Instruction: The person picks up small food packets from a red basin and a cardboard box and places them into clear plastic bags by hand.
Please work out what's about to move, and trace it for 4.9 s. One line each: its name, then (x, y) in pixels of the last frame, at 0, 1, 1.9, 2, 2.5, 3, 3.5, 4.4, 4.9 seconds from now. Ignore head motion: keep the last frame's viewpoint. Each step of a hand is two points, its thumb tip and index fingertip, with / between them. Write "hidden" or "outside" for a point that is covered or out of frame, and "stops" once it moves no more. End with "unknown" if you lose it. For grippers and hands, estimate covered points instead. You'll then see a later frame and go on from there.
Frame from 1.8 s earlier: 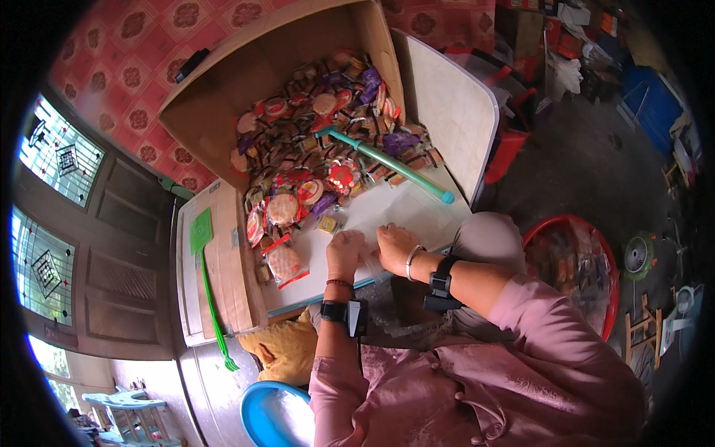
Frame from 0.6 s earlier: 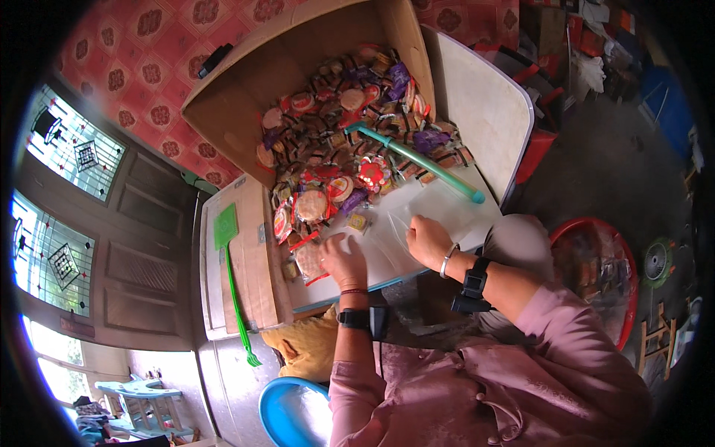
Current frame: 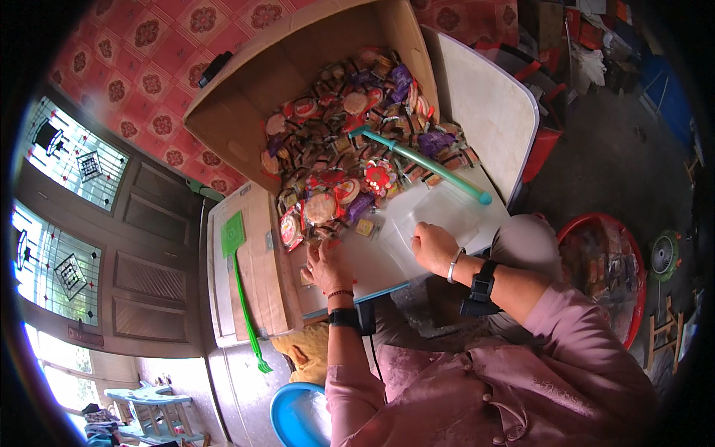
red-edged round cracker packet: (333, 266) (353, 273) stops
left hand: (338, 250)/(325, 239) (332, 274)/(316, 265) (404, 269)/(394, 253) (404, 270)/(395, 254) (398, 264)/(396, 255) (374, 246)/(408, 240) (373, 246)/(394, 236) (383, 248)/(397, 235) (382, 249)/(392, 238)
right hand: (414, 238)/(419, 238) (413, 240)/(418, 240) (412, 246)/(413, 245) (410, 246)/(412, 245) (407, 261)/(407, 258) (408, 263)/(404, 258) (408, 256)/(407, 249) (420, 249)/(420, 240) (419, 243)/(419, 237)

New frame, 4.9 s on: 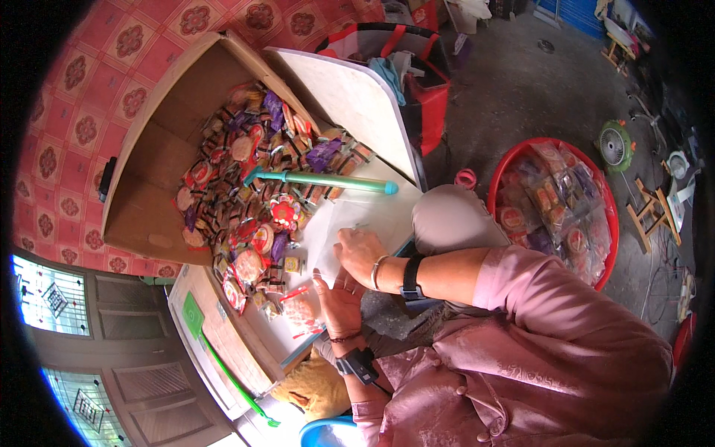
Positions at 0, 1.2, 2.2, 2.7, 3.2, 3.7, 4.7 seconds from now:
red-edged round cracker packet: (299, 311) (299, 311) (294, 314) (282, 336) stops
clear plastic bag: (346, 226) (340, 234) (345, 240) (345, 241) (344, 239) stops
small square yellow pastry packet: (270, 308) (270, 308) (270, 308) (270, 308) (261, 316) (261, 309) (325, 281)
left hand: (313, 281)/(321, 264) (310, 283)/(322, 262) (319, 295)/(312, 289) (305, 330)/(298, 324) (271, 313)/(257, 317) (269, 315)/(254, 313) (331, 296)/(324, 290)
right hand: (347, 258)/(346, 252) (342, 268)/(342, 261) (347, 274)/(349, 268) (349, 275)/(350, 268) (348, 276)/(349, 270) stops

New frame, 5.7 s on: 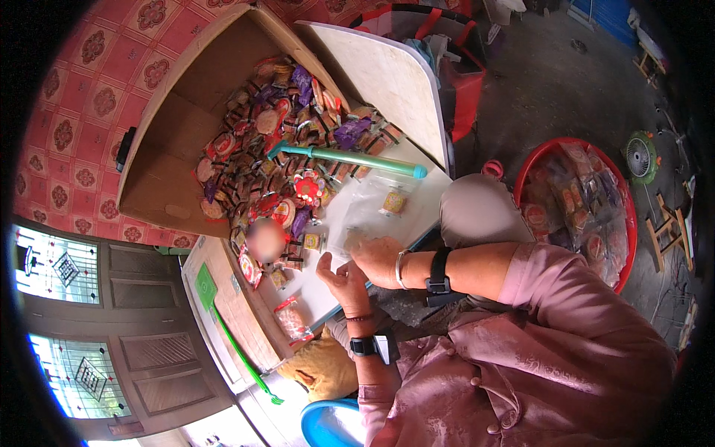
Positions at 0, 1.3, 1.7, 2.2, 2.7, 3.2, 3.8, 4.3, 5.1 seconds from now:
small square yellow pastry packet: (354, 240) hidden hidden (364, 224) (363, 224) (363, 224) (370, 203) stops
left hand: (350, 259)/(327, 253) (352, 250)/(350, 251) (350, 254)/(346, 253) (332, 266)/(343, 258) (329, 256)/(353, 240) (331, 253)/(359, 239) (336, 239)/(368, 222) (334, 236)/(366, 220) (327, 249)/(316, 248)
right hand: (363, 263)/(361, 254) (365, 247)/(364, 239) (365, 241)/(367, 235) (364, 253)/(363, 244) (360, 253)/(362, 249) (360, 255)/(361, 251) (361, 251)/(364, 245) (361, 245)/(364, 236) (366, 253)/(366, 248)

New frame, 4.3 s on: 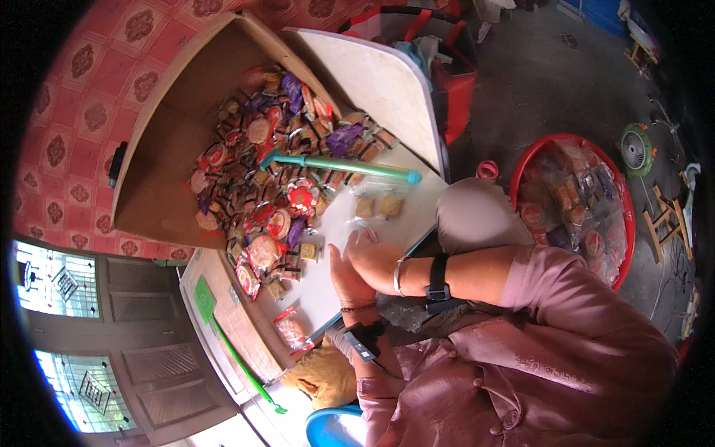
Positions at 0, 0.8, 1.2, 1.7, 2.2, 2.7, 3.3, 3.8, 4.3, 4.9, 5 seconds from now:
small square yellow pastry packet: (308, 250) (313, 255) (315, 272) (349, 281) hidden hidden (386, 233) stops
small square brown pastry packet: (289, 273) (289, 273) (289, 273) (289, 273) (289, 273) (289, 273) (289, 273) (293, 273) (302, 285) (349, 279) (349, 277)
left hand: (330, 245)/(361, 227) (324, 257)/(312, 257) (324, 269)/(304, 270) (354, 279)/(344, 271) (359, 271)/(353, 263) (337, 262)/(360, 246) (330, 270)/(338, 267) (310, 273)/(296, 271) (310, 279)/(305, 282) (348, 274)/(342, 271) (348, 273)/(339, 269)
right hand: (357, 253)/(361, 244) (363, 261)/(363, 256) (364, 261)/(362, 256) (360, 265)/(361, 257) (360, 267)/(359, 261) (358, 267)/(358, 262) (363, 264)/(362, 258) (366, 263)/(364, 258) (365, 264)/(362, 259) (362, 268)/(360, 262) (361, 269)/(360, 262)

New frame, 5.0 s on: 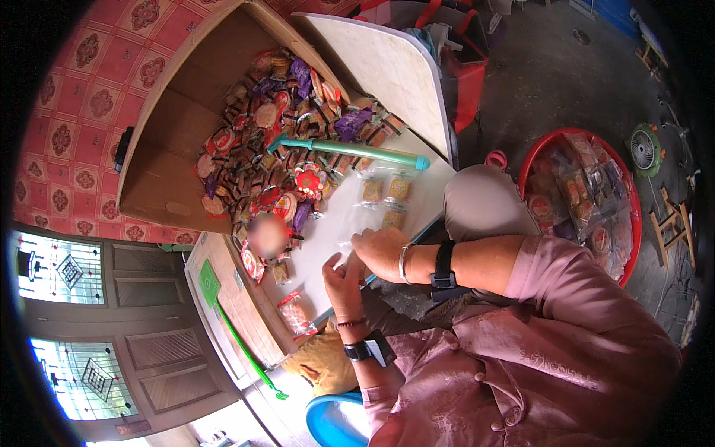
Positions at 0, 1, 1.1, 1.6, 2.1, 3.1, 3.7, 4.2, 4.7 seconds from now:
clear plastic bag: (377, 208) (377, 210) (377, 210) (380, 210) (386, 217) (393, 238) (384, 263) (391, 258) (570, 166)
small square yellow pastry packet: (398, 189) (399, 191) (398, 191) (395, 194) (396, 199) (396, 226) (397, 248) (386, 236) (589, 156)
small square yellow pastry packet: (372, 191) (372, 192) (371, 193) (369, 204) (371, 210) hidden (354, 247) (464, 191) (564, 137)
small square yellow pastry packet: (392, 220) (393, 222) (393, 222) hidden hidden hidden (394, 277) (486, 226) (568, 170)
small square brown pastry packet: (354, 261) (362, 227) (362, 227) hidden hidden hidden (348, 289) hidden hidden
left hand: (353, 259)/(344, 254) (353, 243)/(351, 253) (352, 243)/(349, 251) (369, 255)/(374, 257) (380, 259)/(381, 247) (358, 266)/(390, 247) (359, 273)/(360, 255) (341, 273)/(359, 248) (324, 284)/(330, 267)
right hand: (367, 254)/(366, 247) (366, 256)/(366, 254) (365, 255)/(365, 252) (374, 241)/(378, 234) (408, 245)/(417, 270) (406, 249)/(390, 239) (401, 267)/(383, 253) (400, 259)/(387, 252) (589, 173)/(576, 155)

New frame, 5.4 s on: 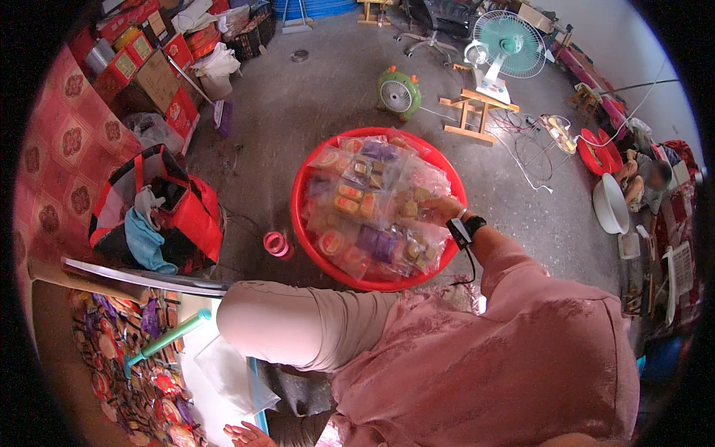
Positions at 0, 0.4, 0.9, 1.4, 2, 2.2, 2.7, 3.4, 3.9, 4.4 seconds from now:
clear plastic bag: (416, 209) (417, 210) (416, 176) (413, 177) hidden hidden hidden hidden hidden hidden
clear plastic bag: (237, 375) (237, 375) (237, 375) (237, 375) (233, 387) (233, 391) (230, 400) (221, 375) (216, 370) (210, 375)
left hand: (234, 444)/(227, 438) (235, 445)/(228, 439) (236, 438)/(230, 430) (236, 435)/(231, 426) (253, 430)/(242, 421) (259, 427)/(254, 420) (267, 406)/(270, 398) (248, 396)/(249, 396) (245, 395)/(239, 388) (236, 403)/(234, 393)
right hand: (423, 203)/(414, 199) (424, 211)/(419, 207) (417, 183)/(411, 177) (420, 175)/(420, 172) (362, 200)/(358, 198) (297, 190)/(297, 193) (211, 391)/(212, 388) (239, 401)/(245, 392) (235, 401)/(241, 393) (228, 399)/(231, 393)

